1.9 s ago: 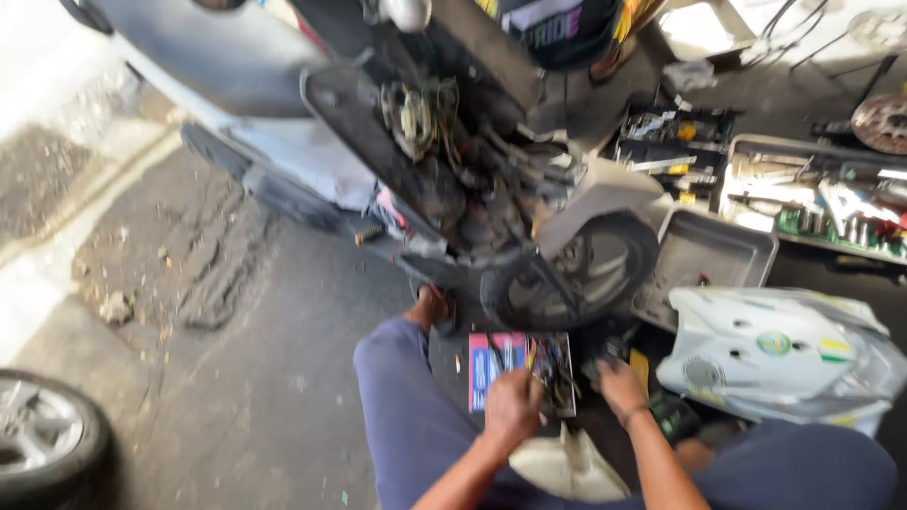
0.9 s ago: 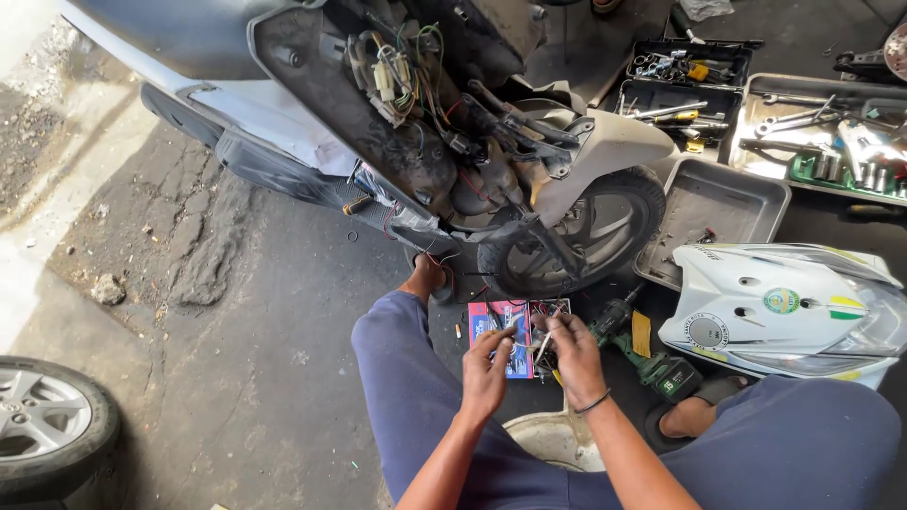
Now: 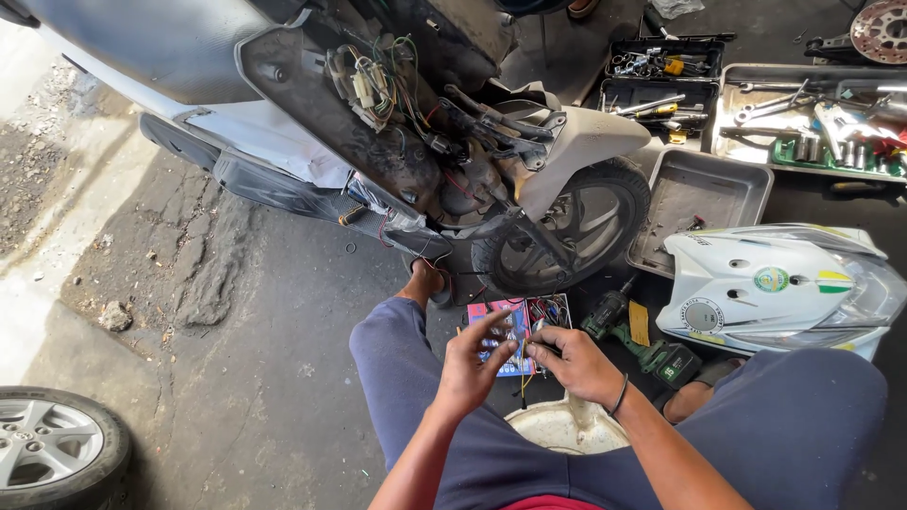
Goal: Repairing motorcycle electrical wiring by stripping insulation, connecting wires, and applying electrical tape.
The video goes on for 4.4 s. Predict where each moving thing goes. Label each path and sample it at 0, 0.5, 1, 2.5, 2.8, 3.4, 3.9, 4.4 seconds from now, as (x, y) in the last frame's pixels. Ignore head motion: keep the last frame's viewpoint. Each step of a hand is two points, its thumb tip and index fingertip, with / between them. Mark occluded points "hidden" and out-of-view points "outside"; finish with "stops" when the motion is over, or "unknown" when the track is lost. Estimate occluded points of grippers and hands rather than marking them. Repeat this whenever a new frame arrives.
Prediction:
white electrical cable: (539, 329) (538, 355) (534, 344) (536, 335) (535, 332) (549, 331) (542, 334) (559, 317)
yellow wire with connector: (524, 382) (532, 386) (527, 395) (536, 412) (536, 409) (541, 404) (541, 404) (557, 388)
left hand: (515, 343)/(516, 324) (522, 361)/(529, 362) (519, 361)/(524, 364) (511, 384)/(520, 379) (506, 384)/(513, 383) (515, 376)/(516, 365) (507, 389)/(526, 374) (524, 391)/(513, 378)
right hand: (528, 346)/(521, 349) (530, 365)/(524, 371) (528, 368)/(527, 373) (535, 374)/(533, 377) (530, 378)/(533, 384) (536, 377)/(542, 383) (532, 381)/(545, 384) (548, 354)/(556, 354)

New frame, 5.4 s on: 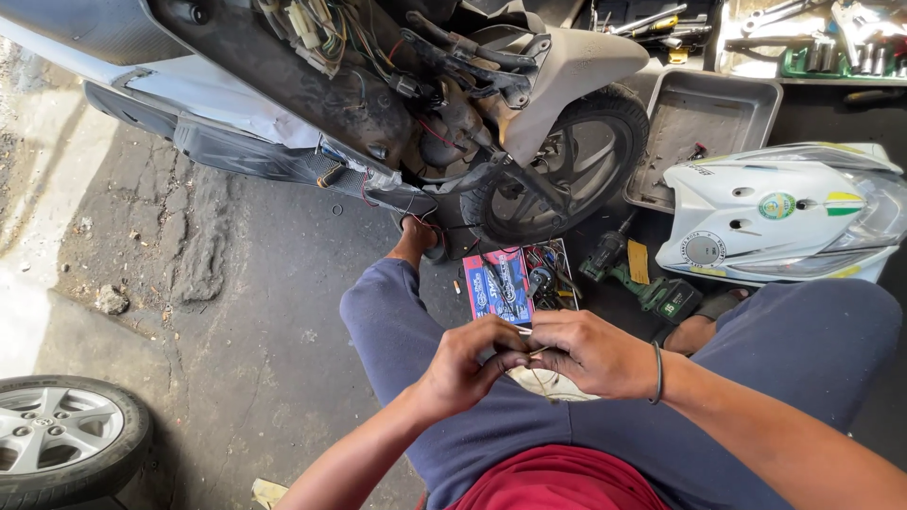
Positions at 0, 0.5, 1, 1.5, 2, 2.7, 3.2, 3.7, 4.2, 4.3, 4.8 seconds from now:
white electrical cable: (527, 334) (537, 350) (554, 389) (525, 345) (524, 350) (533, 361) (511, 298) (527, 344) (507, 301) (518, 301) (527, 315)
yellow wire with connector: (536, 377) (532, 382) (513, 392) (493, 409) (502, 354) (506, 358) (500, 344) hidden hidden hidden (545, 418)
left hand: (527, 358)/(525, 355) (519, 352)/(515, 349) (508, 350)/(503, 352) (503, 357)/(493, 355) (505, 353)/(509, 345) (489, 357)/(496, 352) (486, 354)/(493, 345) (493, 358)/(499, 343) (500, 353)/(501, 340) (500, 351)/(496, 351) (495, 365)/(500, 329)
right hand: (526, 358)/(533, 366) (523, 351)/(536, 355) (536, 349)/(529, 355) (522, 354)/(528, 351) (522, 352)/(507, 346) (508, 344)/(520, 369) (510, 345)/(513, 359) (521, 335)/(537, 363) (525, 332)/(517, 343) (524, 335)/(515, 336) (520, 338)/(514, 347)

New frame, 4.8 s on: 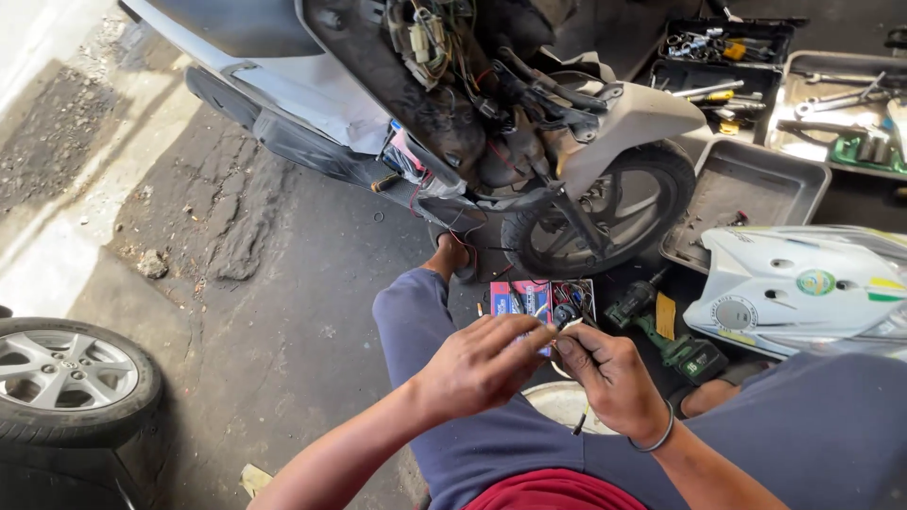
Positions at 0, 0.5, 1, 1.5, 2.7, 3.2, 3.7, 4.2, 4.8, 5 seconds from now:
white electrical cable: (570, 326) (571, 319) (580, 314) (587, 322) (594, 329) (582, 335) (557, 345) (601, 319) (584, 313) (608, 328)
yellow wire with connector: (581, 418) (585, 423) (543, 359) (597, 422) (605, 426) (602, 426) (564, 369) (564, 344) (560, 339) (560, 372)
left hand: (538, 362)/(548, 328) (529, 358)/(546, 349) (547, 367)/(534, 377) (538, 369)/(551, 348) (550, 362)/(555, 357) (550, 362)/(559, 364) (548, 342)/(549, 337) (569, 352)/(560, 371) (542, 354)/(552, 352) (558, 374)/(546, 384)
right hand: (561, 346)/(551, 354) (556, 361)/(551, 360) (556, 367)/(565, 375) (562, 363)/(558, 357) (572, 364)/(568, 359) (570, 368)/(566, 363) (573, 352)/(559, 347) (578, 355)/(574, 346) (573, 349)/(568, 335) (574, 379)/(586, 380)

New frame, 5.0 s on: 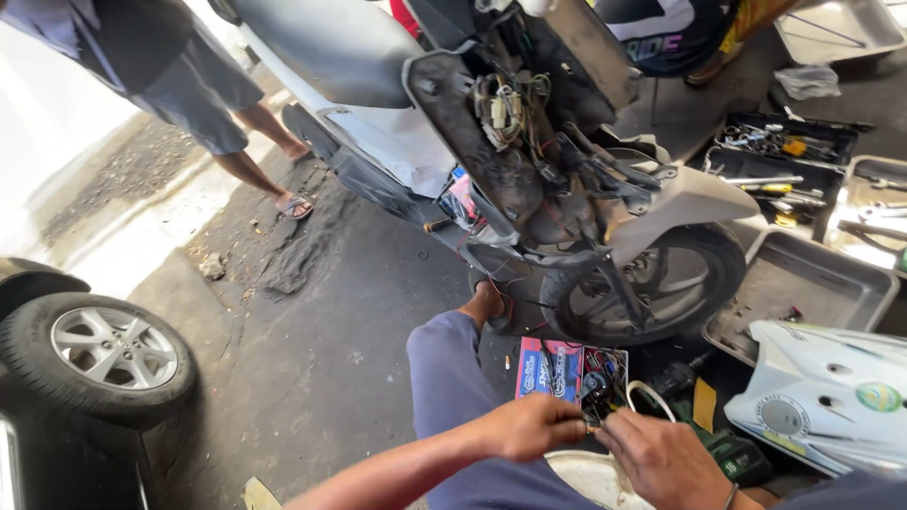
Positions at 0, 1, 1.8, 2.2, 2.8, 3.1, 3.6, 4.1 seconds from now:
white electrical cable: (645, 394) (618, 343) (706, 500) (753, 461) (765, 509) outside outside outside
yellow wire with connector: (591, 428) (619, 345) (676, 453) (769, 434) (731, 471) (726, 475) (718, 488) (713, 494)
left hand: (588, 430)/(574, 438) (614, 363)/(587, 347) (551, 358)/(557, 334) (588, 396)/(580, 398) (603, 396)/(603, 396) (588, 419)/(605, 405) (619, 413)/(591, 394) (596, 407)/(598, 406)
right hand: (603, 439)/(616, 443) (636, 362)/(632, 396) (708, 468)/(699, 487) (780, 480)/(771, 482) outside outside outside outside

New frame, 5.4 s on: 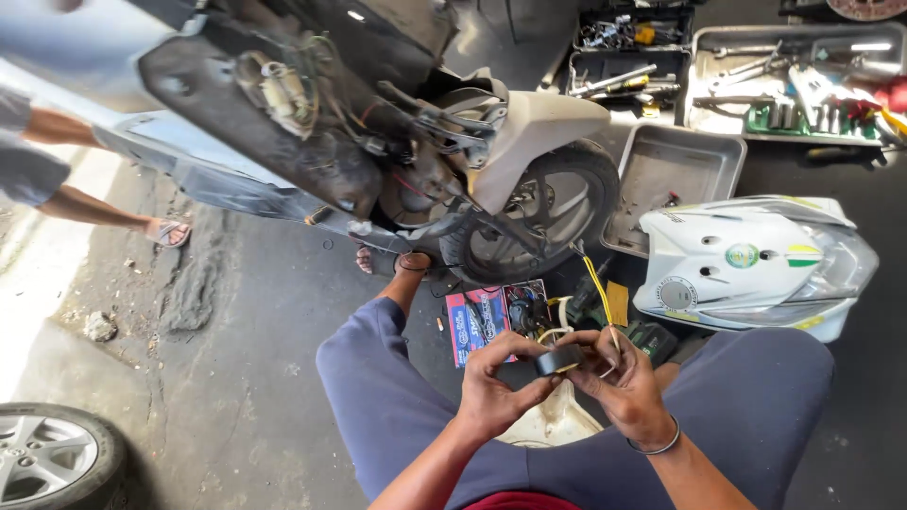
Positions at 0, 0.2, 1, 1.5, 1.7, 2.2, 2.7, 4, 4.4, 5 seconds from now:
white electrical cable: (612, 340) (600, 361) (556, 377) (573, 375) (585, 383) (547, 416) (551, 427) (562, 437) (581, 418) (573, 406)
yellow wire with connector: (595, 280) (578, 297) (531, 301) (551, 314) (574, 316) (524, 342) (527, 351) (533, 362) (550, 341) (545, 334)
roll of black electrical tape: (558, 358) (538, 380) (486, 404) (510, 408) (525, 387) (492, 384) (487, 392) (505, 395) (509, 387) (510, 369)
left hand: (561, 377)/(547, 356) (533, 399)/(520, 373) (481, 428)/(465, 405) (519, 431)/(508, 403) (518, 430)/(497, 395) (473, 404)/(469, 403) (463, 421)/(458, 415) (469, 423)/(478, 407) (488, 437)/(470, 405) (485, 408)/(486, 403)
right hand: (573, 372)/(612, 369) (555, 389)/(595, 384) (530, 405)/(562, 396) (539, 418)/(575, 415) (536, 416)/(583, 422) (496, 413)/(541, 445) (495, 421)/(542, 455) (507, 427)/(558, 467) (523, 413)/(570, 446) (520, 400)/(560, 436)

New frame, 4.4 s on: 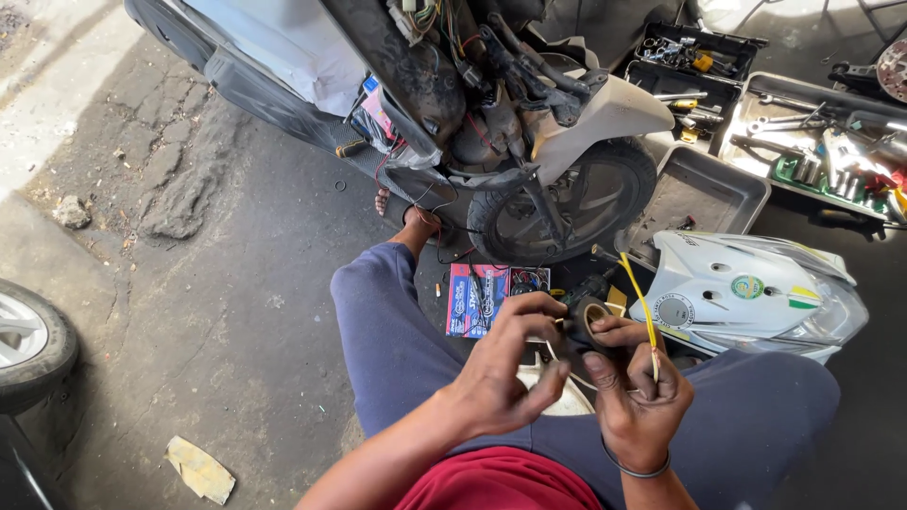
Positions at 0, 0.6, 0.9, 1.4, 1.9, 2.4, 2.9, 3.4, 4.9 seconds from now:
white electrical cable: (655, 366) (646, 355) (638, 351) (615, 311) (625, 278) (611, 283) (623, 293) (593, 340) (608, 305)
yellow wire with connector: (638, 290) (631, 284) (624, 278) (549, 276) (544, 283) (557, 295) (564, 307) (571, 319) (563, 310)
roll of black electrical tape: (591, 324) (592, 309) (585, 310) (564, 365) (570, 354) (565, 364) (575, 339) (586, 310) (589, 311)
left hand: (565, 365)/(556, 330) (566, 338)/(565, 335) (572, 338)/(564, 319) (558, 353)/(574, 353) (566, 338)/(586, 340) (566, 346)/(568, 334) (569, 337)/(582, 333) (557, 339)/(582, 295) (580, 356)/(598, 281)
right hand: (595, 353)/(635, 391) (590, 342)/(624, 382) (585, 342)/(617, 378) (586, 348)/(595, 366) (593, 350)/(596, 349) (579, 359)/(589, 359) (592, 345)/(593, 330) (602, 340)/(600, 335) (597, 339)/(594, 344)

